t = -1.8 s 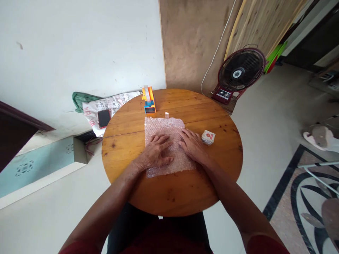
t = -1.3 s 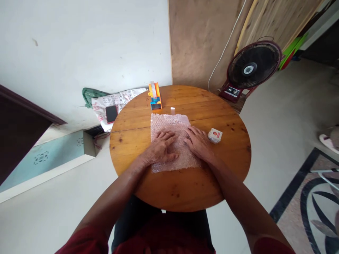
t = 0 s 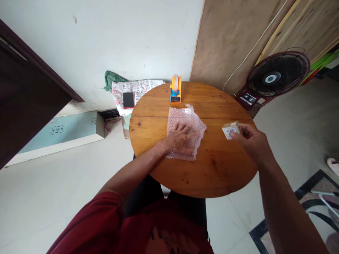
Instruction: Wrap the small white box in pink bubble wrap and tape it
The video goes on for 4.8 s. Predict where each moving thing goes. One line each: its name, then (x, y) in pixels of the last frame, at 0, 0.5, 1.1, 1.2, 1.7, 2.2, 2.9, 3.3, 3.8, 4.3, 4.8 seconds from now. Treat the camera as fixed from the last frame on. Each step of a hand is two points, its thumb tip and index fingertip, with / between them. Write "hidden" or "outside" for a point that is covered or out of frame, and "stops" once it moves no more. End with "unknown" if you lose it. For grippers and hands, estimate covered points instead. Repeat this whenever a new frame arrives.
small white box with red logo: (231, 131) (186, 126) (193, 134) (192, 132) (190, 133) stops
left hand: (192, 154)/(198, 133) (192, 153)/(199, 135) (179, 130)/(184, 130) (179, 131)/(184, 130) (178, 131)/(187, 122) (182, 128)/(187, 122) (181, 129)/(186, 124) (178, 130)/(186, 123) (178, 130)/(185, 125) (178, 119)/(182, 118) (173, 132)/(177, 127)
right hand: (229, 132)/(232, 127) (185, 125)/(183, 124) (193, 135)/(192, 129) (191, 138)/(190, 128) (192, 139)/(189, 127) (191, 138)/(188, 127) (191, 138)/(189, 128) (196, 129)/(193, 122) (209, 120)/(209, 118) (208, 120)/(205, 115) (198, 132)/(194, 122)

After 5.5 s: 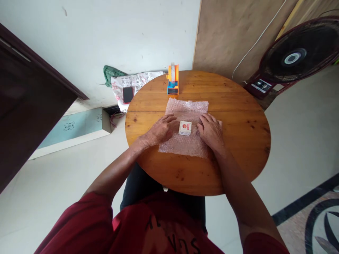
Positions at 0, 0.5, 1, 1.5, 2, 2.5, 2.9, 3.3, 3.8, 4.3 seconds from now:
pink bubble wrap sheet: (185, 128) (185, 127) (186, 128) (185, 129) (185, 128) (185, 127) (185, 127) (185, 128) (188, 122) (187, 120)
left hand: (169, 132)/(179, 123) (181, 135)/(186, 117) (182, 135)/(185, 118) (183, 134)/(185, 121) (181, 134)/(184, 121) (182, 134)/(186, 120) (175, 157)/(181, 143) (177, 150)/(180, 148) (182, 132)/(182, 132) (184, 126)/(182, 127)
right hand: (199, 124)/(197, 117) (199, 124)/(197, 118) (199, 124)/(198, 117) (199, 124)/(198, 117) (199, 124)/(198, 117) (199, 124)/(198, 117) (199, 124)/(197, 118) (199, 124)/(198, 118) (203, 121)/(200, 115) (194, 130)/(193, 123)

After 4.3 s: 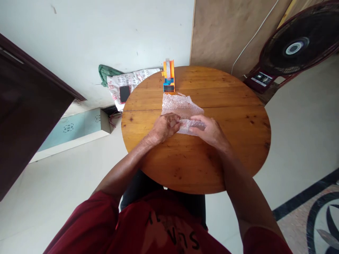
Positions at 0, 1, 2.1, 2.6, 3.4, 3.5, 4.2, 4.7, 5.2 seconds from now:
left hand: (181, 124)/(179, 124) (182, 128)/(178, 129) (182, 129)/(179, 123) (182, 128)/(180, 123) (184, 127)/(180, 123) (182, 127)/(179, 122) (168, 131)/(162, 131) (175, 130)/(170, 132) (172, 130)/(162, 116)
right hand: (191, 128)/(190, 120) (192, 127)/(194, 129) (193, 125)/(196, 125) (192, 126)/(185, 129) (188, 130)/(179, 132) stops

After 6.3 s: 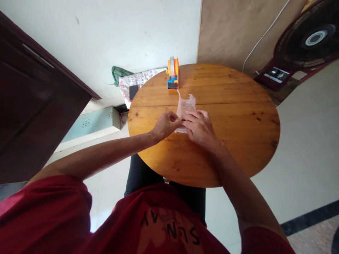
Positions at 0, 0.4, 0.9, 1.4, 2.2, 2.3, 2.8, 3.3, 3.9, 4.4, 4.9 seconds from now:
pink bubble wrap sheet: (185, 114) (185, 114) (185, 113) (189, 117) (192, 116) (192, 116) (191, 119) (191, 117) (187, 115) (184, 113) (183, 113)
left hand: (182, 121)/(177, 122) (185, 123)/(181, 125) (180, 126)/(183, 131) (184, 127)/(185, 128) (183, 127)/(185, 128) (183, 126)/(186, 128) (183, 129)/(190, 127) (185, 130)/(191, 127) (185, 130)/(188, 130) (183, 128)/(190, 121) (182, 128)/(188, 120)
right hand: (187, 126)/(180, 126) (188, 123)/(181, 121) (188, 123)/(183, 121) (197, 118)/(198, 109) (202, 117)/(205, 120) (202, 118)/(205, 121) (198, 126)/(200, 125) (196, 127)/(200, 129) (188, 117)/(194, 121) (185, 117)/(189, 120) (185, 119)/(186, 121)

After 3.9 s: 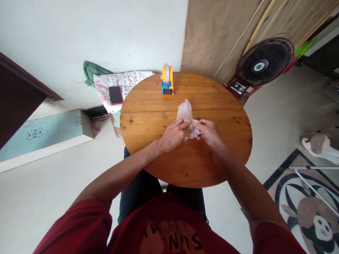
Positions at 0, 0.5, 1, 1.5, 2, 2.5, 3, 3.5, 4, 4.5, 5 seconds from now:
left hand: (188, 135)/(189, 134) (186, 133)/(192, 126) (185, 133)/(191, 125) (184, 135)/(190, 122) (185, 128)/(185, 128) (189, 128)/(185, 131) (185, 130)/(184, 131) stops
right hand: (190, 122)/(195, 126) (188, 123)/(191, 126) (190, 125)/(189, 126) (188, 131)/(186, 130) (187, 131)/(185, 130) (189, 132)/(186, 113) (197, 117)/(190, 115) (193, 113)/(192, 118) (189, 113)/(183, 113) (192, 91)/(188, 98) (195, 108)/(194, 106)

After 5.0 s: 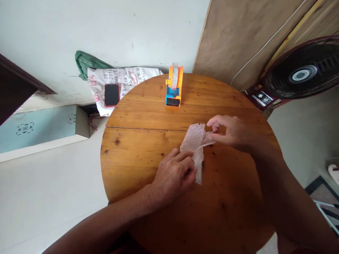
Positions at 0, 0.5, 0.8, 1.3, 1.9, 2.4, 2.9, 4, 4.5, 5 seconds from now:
pink bubble wrap sheet: (196, 148) (196, 147) (198, 147) (197, 147) (196, 147) (196, 150) (194, 150) (194, 148) (196, 148) (198, 159)
left hand: (193, 167)/(191, 173) (193, 167)/(190, 173) (194, 167)/(192, 172) (191, 169)/(190, 173) (192, 169)/(191, 171) (194, 167)/(191, 168) (194, 167)/(195, 165) (195, 169)/(194, 168) (192, 167)/(194, 162) (190, 165)/(184, 145)
right hand: (210, 134)/(208, 129) (206, 126)/(205, 129) (205, 121)/(206, 124) (201, 119)/(205, 124) (207, 143)/(198, 140) (198, 141)/(198, 136) (196, 139)/(202, 141) (190, 138)/(192, 135) (193, 139)/(194, 134) (196, 161)/(201, 155)

